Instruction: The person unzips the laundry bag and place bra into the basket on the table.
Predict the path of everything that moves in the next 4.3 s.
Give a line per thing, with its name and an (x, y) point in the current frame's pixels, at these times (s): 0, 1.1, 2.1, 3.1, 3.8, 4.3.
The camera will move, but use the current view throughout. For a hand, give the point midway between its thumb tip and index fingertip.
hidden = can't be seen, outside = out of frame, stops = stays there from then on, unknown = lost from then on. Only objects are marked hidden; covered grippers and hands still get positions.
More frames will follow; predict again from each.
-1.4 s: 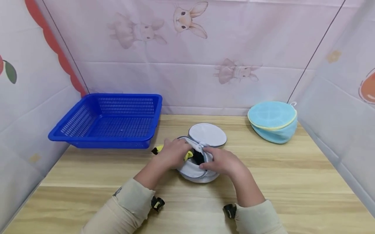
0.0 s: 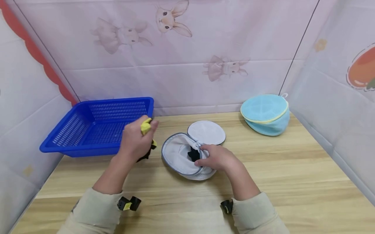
white mesh laundry bag: hidden (185, 157) (184, 157) (195, 164) stops
yellow and black bra: (146, 129) (133, 124) (139, 125) (136, 131) stops
black bra: (193, 155) (193, 155) (193, 155) (193, 155) (200, 161) (202, 161)
left hand: (150, 126) (135, 117) (141, 120) (193, 153) (198, 159) (201, 160)

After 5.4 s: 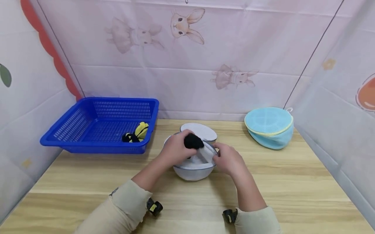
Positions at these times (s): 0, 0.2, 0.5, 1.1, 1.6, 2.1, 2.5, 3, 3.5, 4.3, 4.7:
white mesh laundry bag: (195, 164) (196, 162) (194, 159) (192, 156) (193, 157) (192, 156) (192, 156) (195, 156) (191, 146) (181, 135) (175, 133)
black bra: (193, 141) (186, 136) (177, 128) (134, 122) (118, 131) (127, 135) (120, 137) stops
left hand: (194, 144) (190, 135) (182, 128) (135, 121) (121, 130) (133, 130) (158, 138) (185, 175) (185, 164) (178, 140) (170, 153)

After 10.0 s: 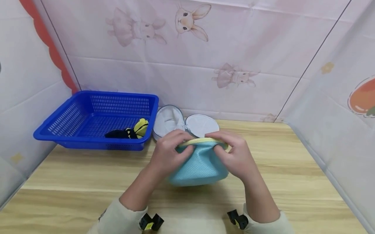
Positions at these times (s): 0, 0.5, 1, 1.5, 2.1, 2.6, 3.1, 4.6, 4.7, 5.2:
light blue mesh laundry bag with yellow zipper: (200, 163) (198, 167) (200, 159) (195, 158) (199, 165) (196, 171) (194, 169) (195, 171) (194, 170) (194, 167)
left hand: (192, 144) (194, 144) (183, 140) (187, 142) (186, 147) (191, 150) stops
right hand: (208, 141) (200, 143) (209, 136) (204, 143) (212, 144) (191, 148) (191, 150) (195, 147) stops

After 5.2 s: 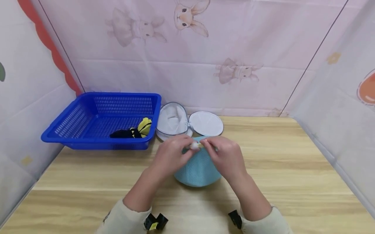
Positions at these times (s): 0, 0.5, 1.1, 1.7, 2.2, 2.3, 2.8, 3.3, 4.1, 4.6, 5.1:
light blue mesh laundry bag with yellow zipper: (198, 164) (198, 163) (198, 167) (198, 162) (199, 166) (199, 168) (204, 164) (210, 159) (203, 166) (205, 162) (201, 166)
right hand: (200, 142) (208, 138) (200, 145) (213, 137) (203, 139) (200, 140) (212, 134) (219, 131) (204, 139) (211, 134) (198, 142)

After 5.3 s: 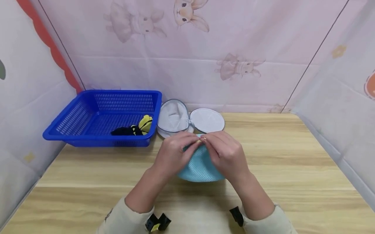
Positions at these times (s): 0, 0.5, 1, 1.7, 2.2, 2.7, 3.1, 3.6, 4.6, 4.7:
light blue mesh laundry bag with yellow zipper: (201, 163) (209, 161) (205, 170) (207, 162) (203, 172) (202, 163) (203, 171) (204, 161) stops
left hand: (198, 141) (194, 139) (201, 142) (190, 137) (199, 141) (190, 136) (200, 141) (192, 137) stops
right hand: (199, 139) (215, 130) (200, 139) (215, 130) (199, 139) (211, 131) (202, 136) (215, 130) (211, 132) (214, 130)

